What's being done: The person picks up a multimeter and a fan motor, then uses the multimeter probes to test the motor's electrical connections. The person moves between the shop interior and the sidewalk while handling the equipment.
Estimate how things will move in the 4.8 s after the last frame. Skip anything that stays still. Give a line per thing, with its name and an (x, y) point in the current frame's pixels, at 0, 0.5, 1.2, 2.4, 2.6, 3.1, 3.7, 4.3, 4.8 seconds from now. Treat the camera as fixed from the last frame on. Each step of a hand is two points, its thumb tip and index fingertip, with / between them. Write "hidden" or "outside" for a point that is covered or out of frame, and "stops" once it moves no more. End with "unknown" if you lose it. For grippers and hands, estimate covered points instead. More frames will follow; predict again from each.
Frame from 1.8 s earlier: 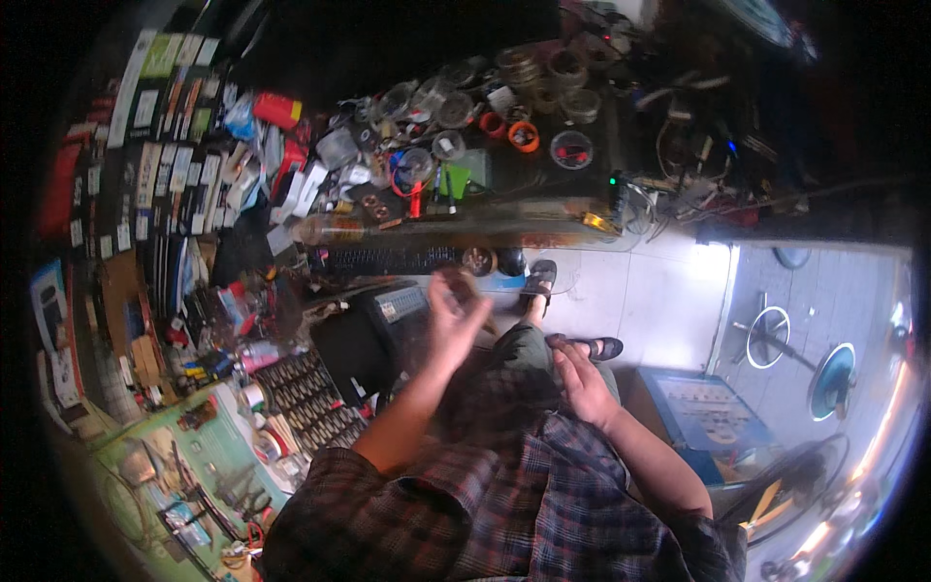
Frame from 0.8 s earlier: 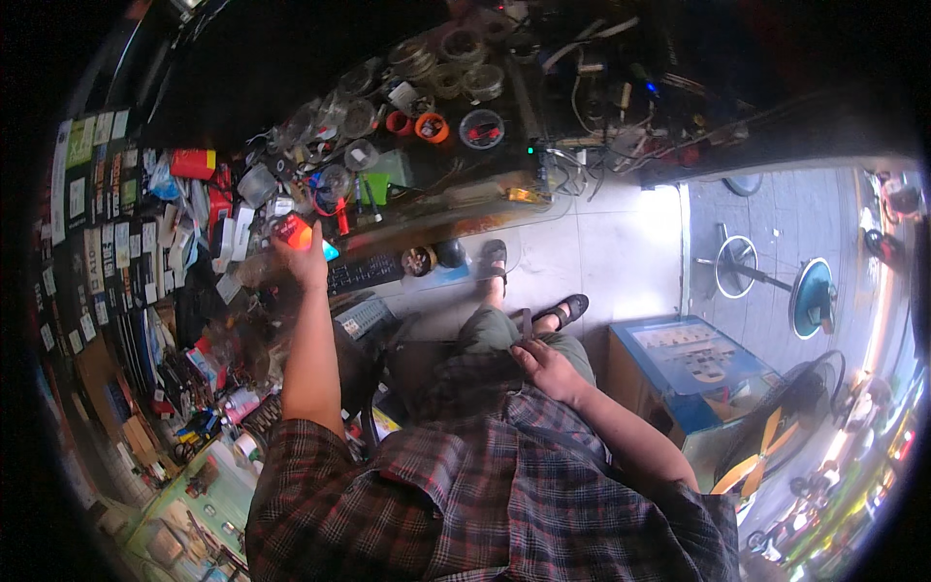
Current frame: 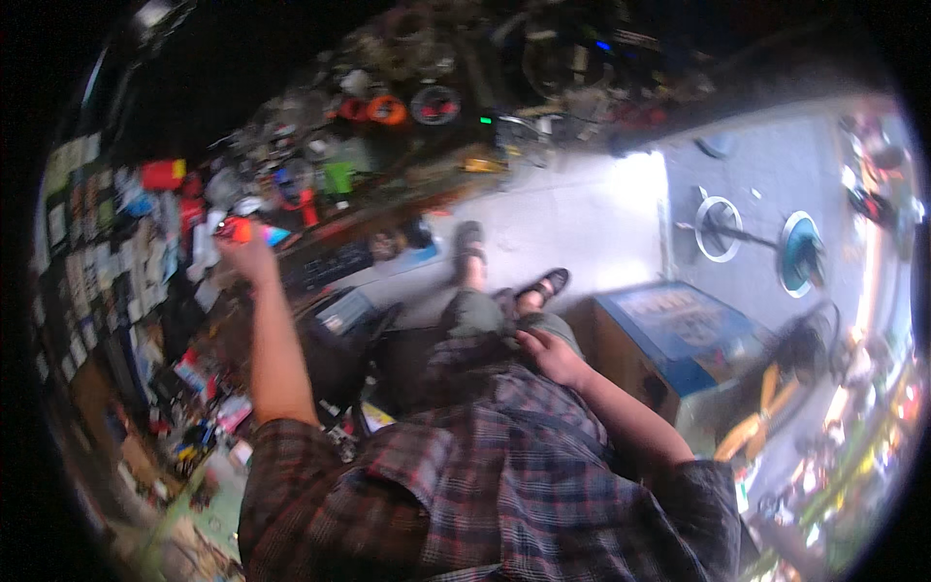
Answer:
left hand: (253, 217)/(223, 227) (267, 204)/(222, 222) (439, 353)/(422, 356) (494, 389)/(505, 370) (501, 405)/(512, 401) (498, 401)/(510, 388) (596, 429)/(604, 426) (550, 403)/(565, 389) (516, 383)/(549, 362)
right hand: (524, 336)/(522, 334) (580, 314)/(568, 315) (570, 437)/(572, 405) (582, 425)/(582, 408) (596, 461)/(592, 460) (711, 400)/(697, 397) (600, 423)/(591, 420) (622, 371)/(602, 368) (635, 392)/(613, 398)

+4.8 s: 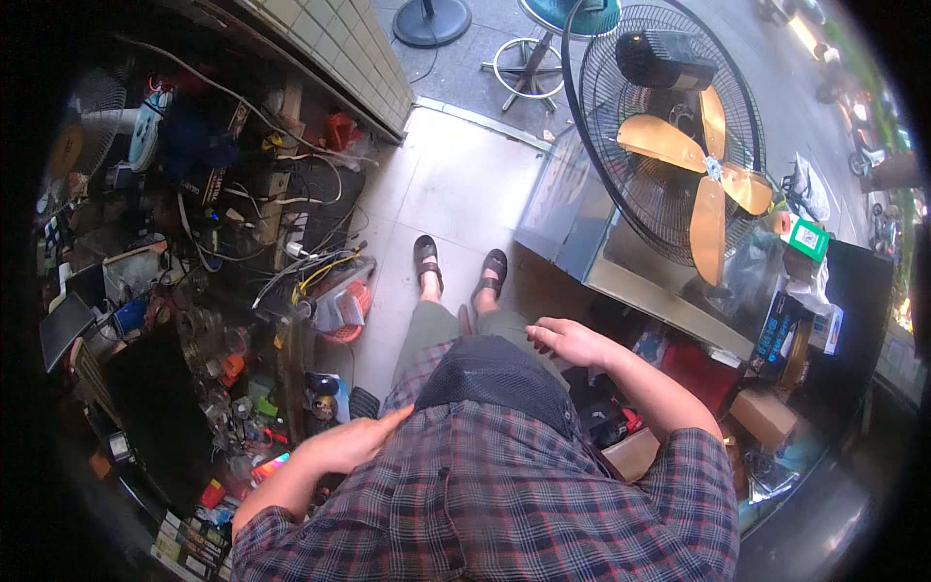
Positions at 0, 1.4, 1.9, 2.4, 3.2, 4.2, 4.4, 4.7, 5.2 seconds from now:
black fan grille with orange blades and motor cover: (672, 138) (672, 138) (672, 138) (672, 138) (672, 138) (684, 133) (678, 129) (674, 143) (692, 197)
left hand: (387, 444)/(407, 402) (553, 417)/(573, 381) (568, 424)/(594, 395) (393, 263)/(396, 267) (416, 161)/(420, 168) (578, 164)/(559, 133) (582, 177)/(561, 143) (589, 213)/(563, 177) (600, 253)/(579, 212)

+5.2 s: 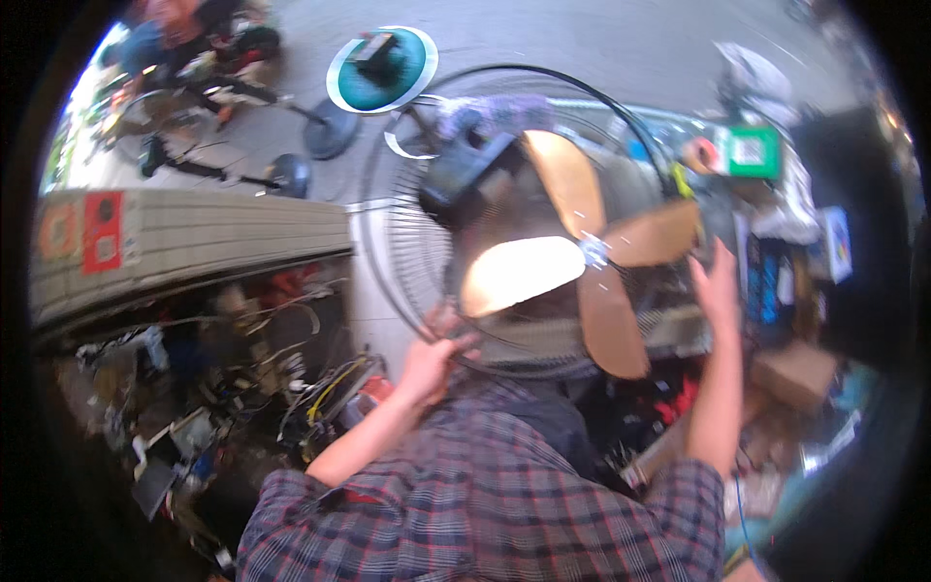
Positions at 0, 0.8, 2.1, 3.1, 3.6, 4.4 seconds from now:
black fan grille with orange blades and motor cover: (531, 230) (552, 215) stops
left hand: (454, 341)/(437, 303) (370, 354)/(366, 342) (304, 212)/(297, 211) (256, 147)/(253, 149) (268, 142)/(263, 146) (266, 137)/(266, 137)
right hand: (692, 259)/(716, 237) (564, 405)/(571, 411) (309, 223)/(319, 221) (377, 160)/(389, 162) (401, 153)/(411, 160) (379, 76)/(404, 81)

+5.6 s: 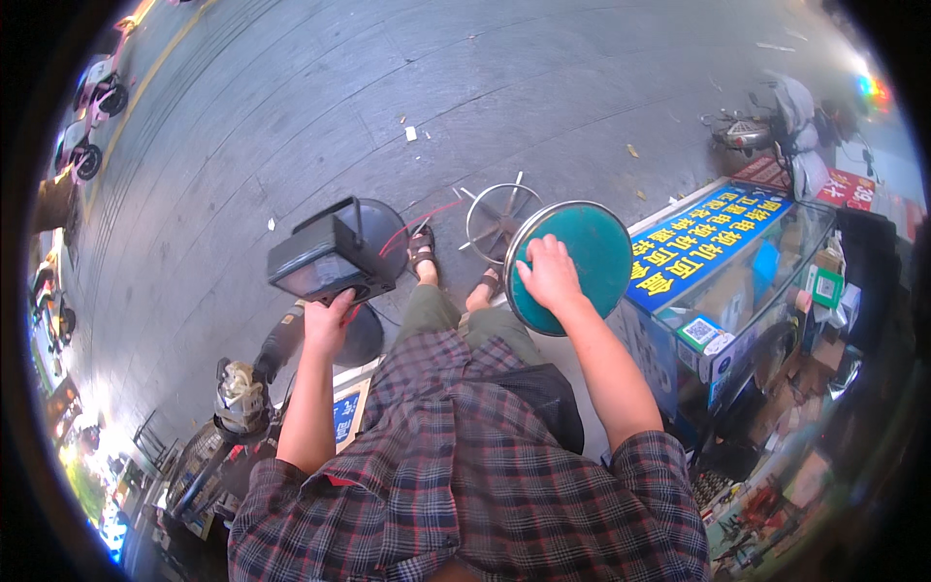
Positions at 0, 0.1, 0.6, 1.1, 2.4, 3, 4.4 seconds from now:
analog multimeter with red lead: (329, 259) (305, 279) (371, 369) (342, 374) (364, 468) (408, 436) (542, 335)
left hand: (351, 295)/(347, 282) (333, 311)/(330, 297) (398, 388)/(381, 366) (378, 388)/(355, 361) (397, 434)/(391, 428) (446, 408)/(439, 401) (560, 307)/(551, 301)
right hand: (518, 266)/(531, 251) (520, 257)/(537, 241) (536, 246)/(565, 205) (543, 251)/(569, 201) (368, 347)/(364, 336) (334, 279)/(328, 263) (300, 335)/(283, 347)

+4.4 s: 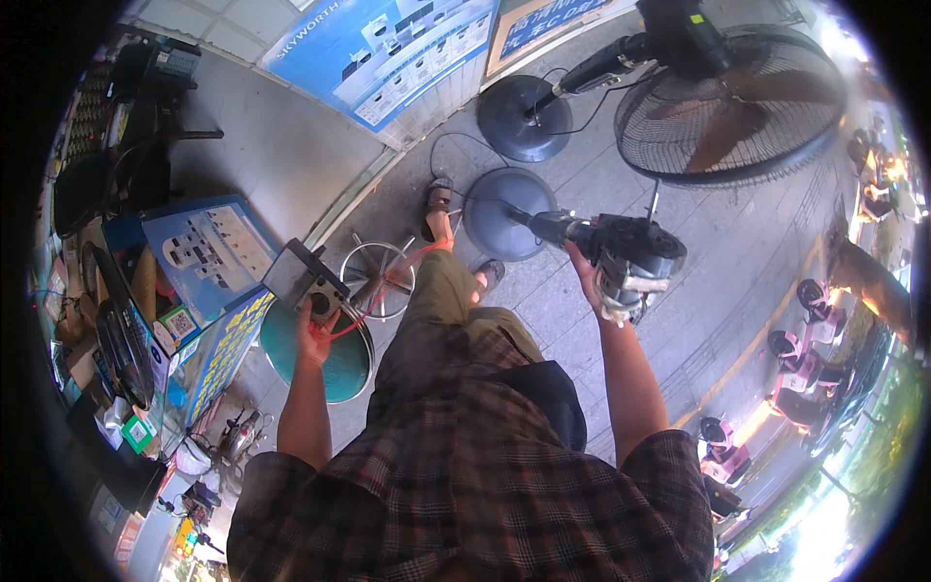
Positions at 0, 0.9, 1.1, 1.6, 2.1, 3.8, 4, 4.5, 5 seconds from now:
black fan grille with orange blades and motor cover: (119, 332) (119, 332) (119, 332) (119, 332) (119, 332) (119, 332) (119, 332) (119, 332) (101, 323)
analog multimeter with red lead: (305, 282) (291, 274) (295, 280) (357, 479) (340, 538) (327, 548) (263, 540) (212, 496) (201, 472)
pedestal fan stand with exposed motor: (589, 240) (557, 263) (554, 290) (547, 410) (433, 510) (219, 492) (213, 498) stops
left hand: (304, 304)/(313, 295) (291, 293)/(299, 282) (295, 310)/(303, 294) (345, 499)/(358, 481) (352, 555)/(353, 548) (341, 561)/(345, 544) (281, 556)/(280, 538) (226, 510)/(227, 495) (212, 486)/(214, 469)
right hand: (564, 249)/(589, 224) (541, 258)/(561, 234) (552, 284)/(576, 257) (560, 394)/(579, 368) (448, 486)/(439, 474) (225, 484)/(213, 461) (236, 502)/(242, 486) (122, 423)/(136, 401) (115, 352)/(122, 353)

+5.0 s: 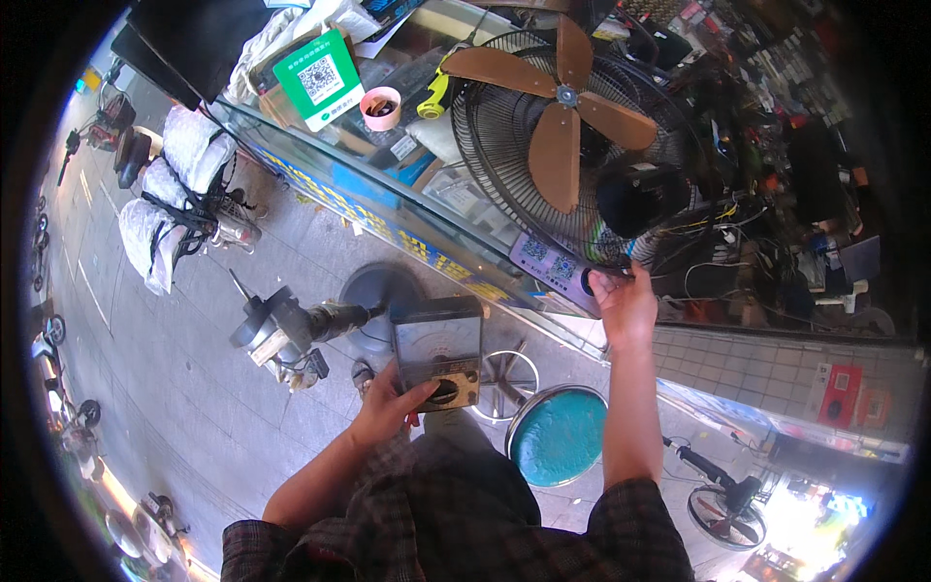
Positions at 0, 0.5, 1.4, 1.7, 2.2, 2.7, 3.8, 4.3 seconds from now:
black fan grille with orange blades and motor cover: (579, 143) (574, 119) (572, 109) stops
analog multimeter with red lead: (438, 355) (453, 306) (382, 300) (403, 324) (413, 333) (418, 256) (428, 153) (428, 153)
left hand: (430, 383)/(428, 363) (445, 330)/(445, 314) (384, 339)/(385, 326) (413, 364)/(404, 342) (418, 374)/(410, 358) (425, 302)/(411, 283) (393, 197)/(370, 191) (376, 441)/(365, 441)
right hand: (636, 262)/(621, 258) (660, 215)/(633, 218) (456, 195)/(453, 168) (442, 183)/(444, 173) (398, 70)/(388, 56) (457, 129)/(444, 108) (485, 427)/(488, 419) (527, 427)/(556, 404)

